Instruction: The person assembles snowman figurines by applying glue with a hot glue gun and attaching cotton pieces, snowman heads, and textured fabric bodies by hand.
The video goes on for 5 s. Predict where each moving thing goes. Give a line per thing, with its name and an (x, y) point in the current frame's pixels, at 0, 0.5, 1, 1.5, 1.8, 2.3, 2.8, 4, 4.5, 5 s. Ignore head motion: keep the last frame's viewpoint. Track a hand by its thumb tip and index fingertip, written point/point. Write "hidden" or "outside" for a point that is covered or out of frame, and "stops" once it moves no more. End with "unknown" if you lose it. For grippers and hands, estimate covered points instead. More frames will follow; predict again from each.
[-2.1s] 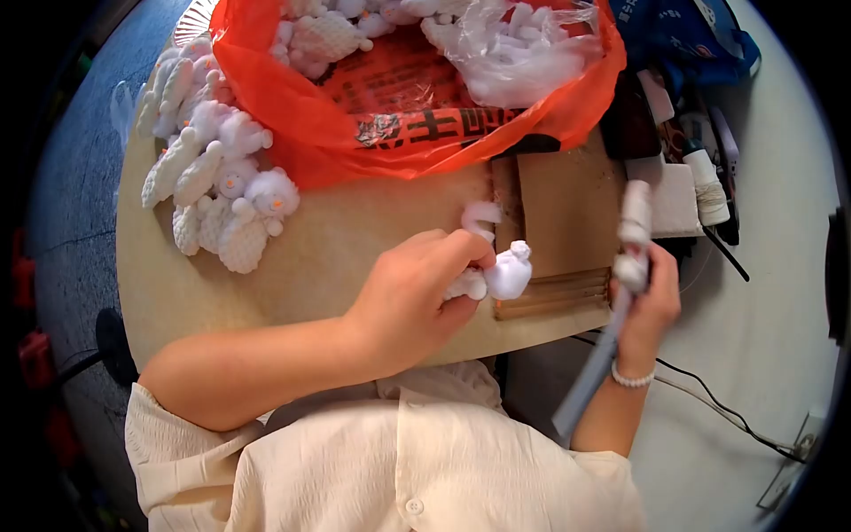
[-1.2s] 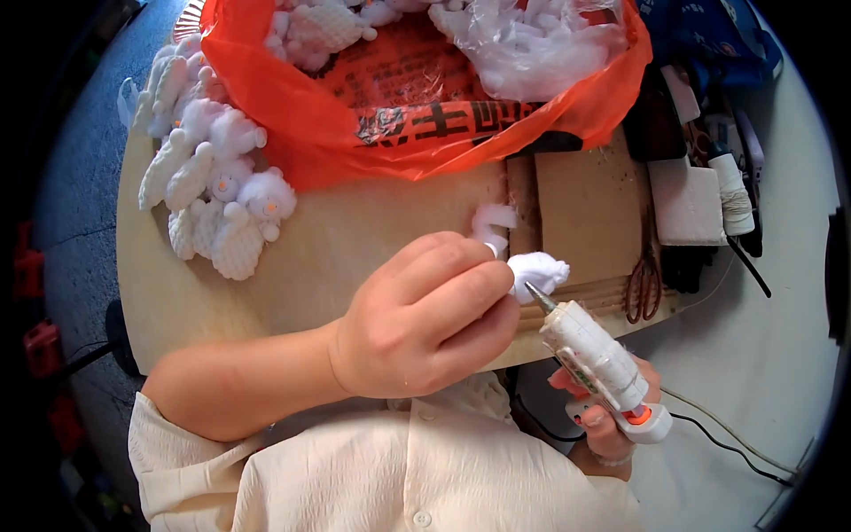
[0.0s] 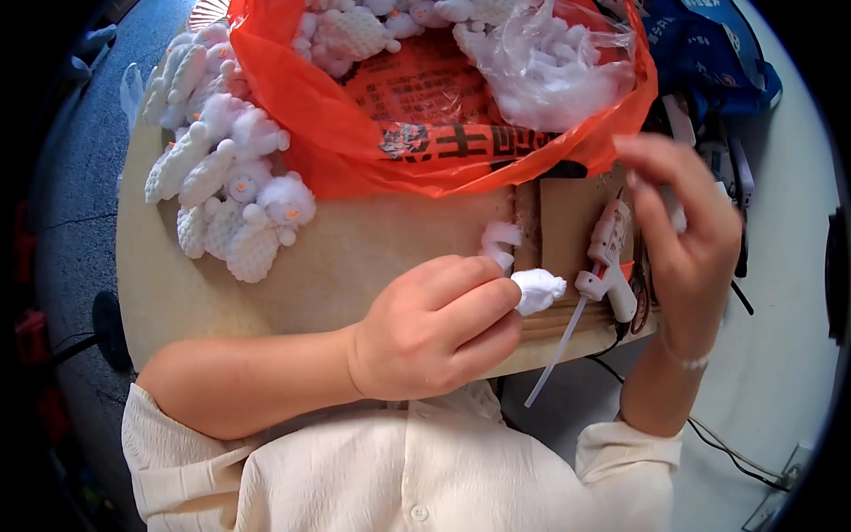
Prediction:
white snowman figurine: (528, 291) (524, 306) (537, 346) (542, 342) (541, 340) (537, 331) (526, 308) (519, 305) (510, 280) (512, 287)
fluffy white cotton strip: (497, 238) (497, 238) (490, 268) (538, 289) (548, 296) (585, 270) (614, 293) (546, 339) (535, 344) (526, 324)
left hand: (481, 333)/(503, 316) (489, 344)/(497, 335) (502, 375)/(507, 376) (505, 355)/(507, 352) (500, 359)/(500, 354) (495, 356)/(506, 350) (483, 344)/(504, 332) (475, 347)/(498, 322) (479, 315)/(486, 307) (482, 316)/(485, 314)
right hand: (641, 182)/(633, 154) (561, 34)/(557, 24) (514, 246)/(489, 242) (550, 283)/(547, 241) (567, 297)/(559, 279) (575, 282)/(576, 274) (617, 308)/(595, 268) (562, 341)/(551, 331) (548, 333)/(551, 307) (528, 329)/(542, 303)

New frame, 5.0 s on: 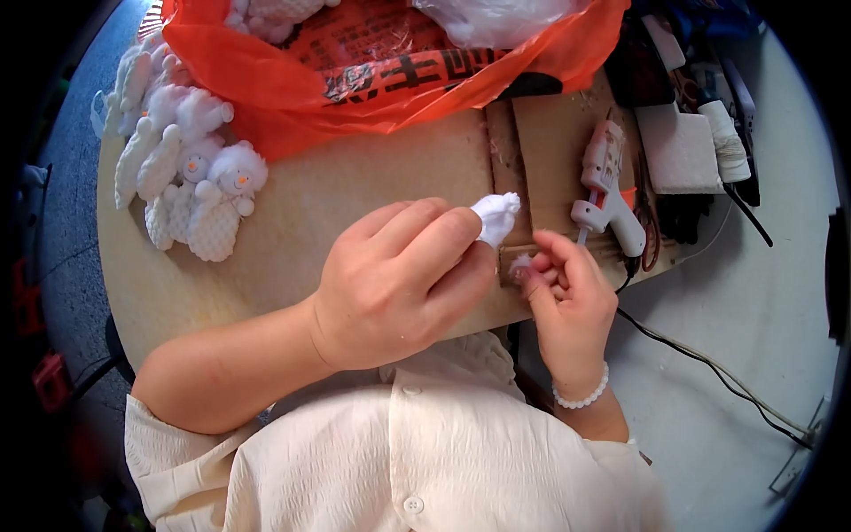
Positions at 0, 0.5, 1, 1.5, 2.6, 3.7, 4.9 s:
white hot glue gun: (605, 182) (605, 182) (605, 182) (605, 182) (605, 182) (605, 182) (621, 307)
white snowman figurine: (489, 221) (493, 225) (498, 236) (504, 245) (487, 255) stops
fluffy white cotton strip: (521, 267) (535, 284) (522, 281) (514, 281) (530, 273) (535, 283) (481, 206)
left hand: (459, 259)/(461, 256) (451, 288)/(474, 252) (466, 290)/(483, 274) (473, 289)/(484, 288) (468, 274)/(475, 246) (466, 275)/(476, 252) (470, 275)/(481, 252)
right hand: (524, 272)/(535, 240) (523, 277)/(536, 272) (526, 262)/(530, 251) (513, 260)/(539, 228) (604, 256)/(597, 192) (557, 324)/(540, 253) (614, 366)/(602, 313)

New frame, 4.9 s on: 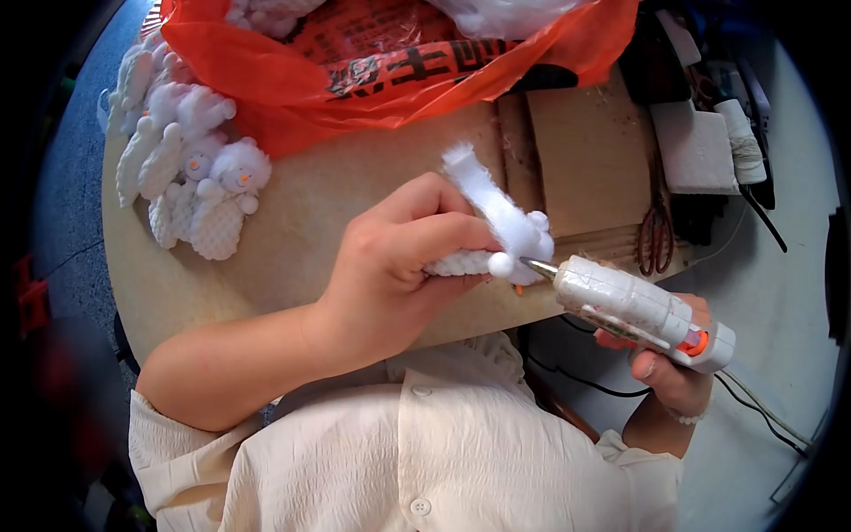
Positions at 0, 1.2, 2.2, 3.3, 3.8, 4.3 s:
white hot glue gun: (636, 313) (643, 309) (653, 308) (645, 307) (648, 298) (642, 297)
white snowman figurine: (495, 259) (491, 249) (490, 238) (487, 238) (493, 256) (489, 244)
fluffy white cotton strip: (492, 203) (487, 194) (481, 189) (478, 186) (465, 197) (458, 190)
left hand: (479, 275)/(492, 252) (487, 267)/(488, 240) (492, 261)/(491, 244) (481, 251)/(487, 222) (496, 263)/(504, 244) (487, 237)/(499, 223)
right hand: (626, 376)/(616, 319) (630, 376)/(627, 326) (642, 369)/(627, 327) (639, 364)/(622, 329) (651, 356)/(622, 300) (646, 357)/(619, 308)

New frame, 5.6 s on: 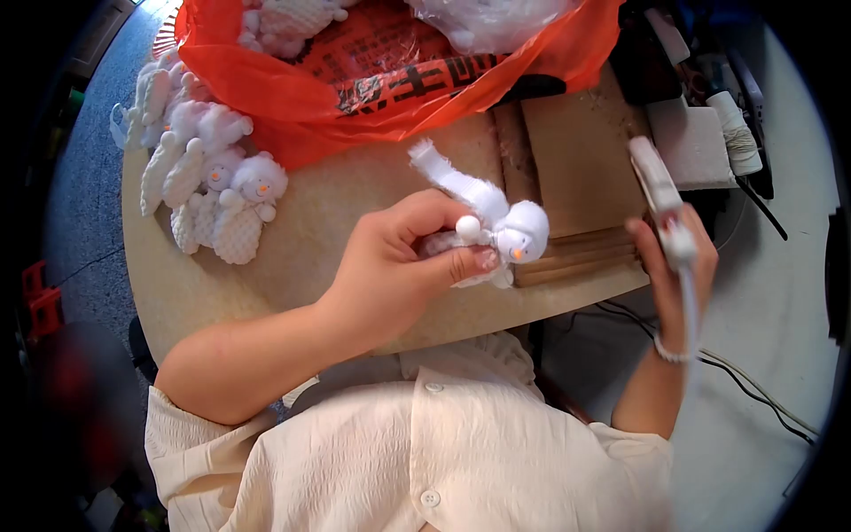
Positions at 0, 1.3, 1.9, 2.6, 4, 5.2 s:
white hot glue gun: (662, 202) (613, 173) stops
white snowman figurine: (489, 245) (492, 261) (488, 259) (480, 252) (477, 244) (479, 266)
fluffy white cotton strip: (460, 184) (561, 256) (560, 248) (554, 238) (538, 218) (513, 210)
left hand: (487, 265)/(485, 238) (485, 281)/(491, 254) (482, 277)/(493, 248) (484, 257)/(491, 227) (468, 224)/(491, 212) (475, 246)/(498, 242)
right hand: (632, 223)/(657, 214) (586, 258)/(567, 254) (592, 242)/(565, 244) (573, 253)/(558, 244) (524, 281)/(526, 244) (514, 266)/(518, 236)

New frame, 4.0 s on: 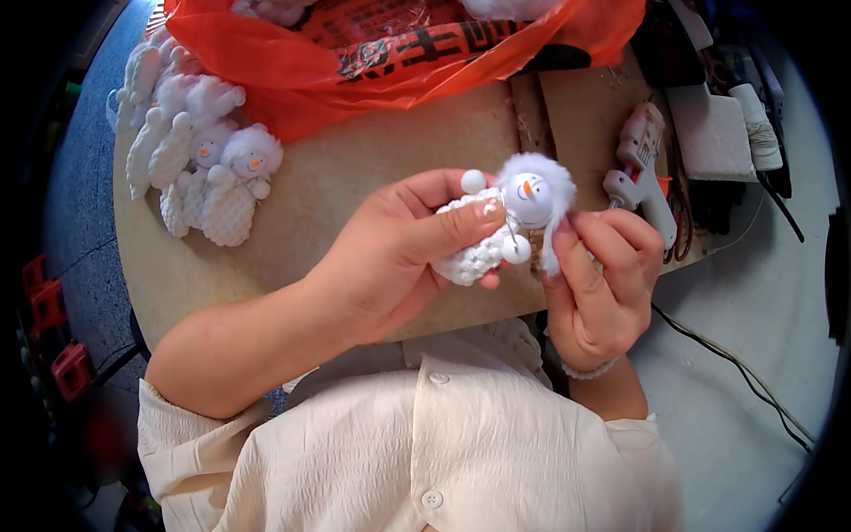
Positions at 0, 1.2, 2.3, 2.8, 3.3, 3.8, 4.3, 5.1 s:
white hot glue gun: (641, 164) (641, 164) (641, 164) (641, 164) (643, 166) (683, 290) (651, 303) (658, 302)
white snowman figurine: (495, 223) (495, 248) (511, 274) (532, 232) (531, 243) (535, 224) (542, 220) (545, 241)
fluffy white cotton strip: (561, 197) (535, 187) (562, 242) (535, 225) (536, 247) (533, 231) (531, 209) (540, 232)
left hand: (486, 201)/(511, 188) (493, 225)/(517, 222) (495, 236)/(533, 283) (496, 251)/(504, 229) (492, 241)/(505, 229) (484, 223)/(492, 210) (482, 228)/(497, 228) (489, 265)/(510, 256)
right hand: (542, 266)/(549, 225) (532, 249)/(539, 216) (541, 281)/(573, 202) (532, 252)/(544, 203) (654, 211)/(669, 172) (677, 357)/(658, 265) (613, 374)/(643, 309) (624, 366)/(650, 313)

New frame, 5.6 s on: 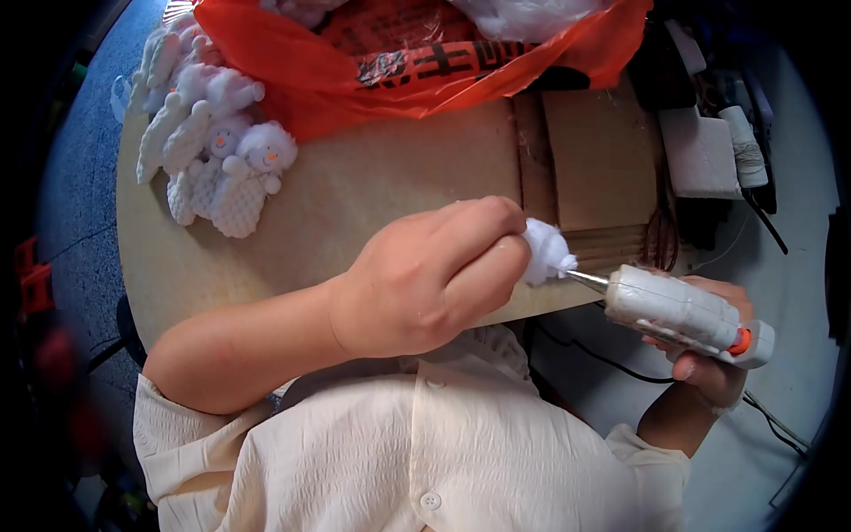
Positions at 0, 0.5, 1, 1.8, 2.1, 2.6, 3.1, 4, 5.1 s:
white hot glue gun: (681, 315) (643, 298) (669, 260) (653, 180) (634, 185) stops
white snowman figurine: (540, 251) (546, 256) (548, 256) (545, 257) (550, 260) (547, 267) (536, 252) (534, 255) (532, 261)
fluffy white cotton strip: (535, 250) (542, 250) (542, 249) (538, 257) (543, 260) (540, 267) (530, 259) (527, 262) (525, 270)
left hand: (492, 254)/(510, 249) (496, 286)/(510, 274) (498, 289)/(509, 271) (495, 263)/(515, 259) (496, 265)/(519, 263) (501, 270)/(519, 270) (496, 250)/(508, 241) (494, 252)/(504, 240) (494, 260)/(503, 252)
right hand: (657, 395)/(661, 325) (625, 364)/(638, 314) (673, 314)/(657, 267) (650, 200)/(667, 183) (643, 233)/(640, 209) (583, 251)/(578, 248) (558, 285)/(565, 260) (534, 320)/(543, 301) (546, 270)/(559, 260)

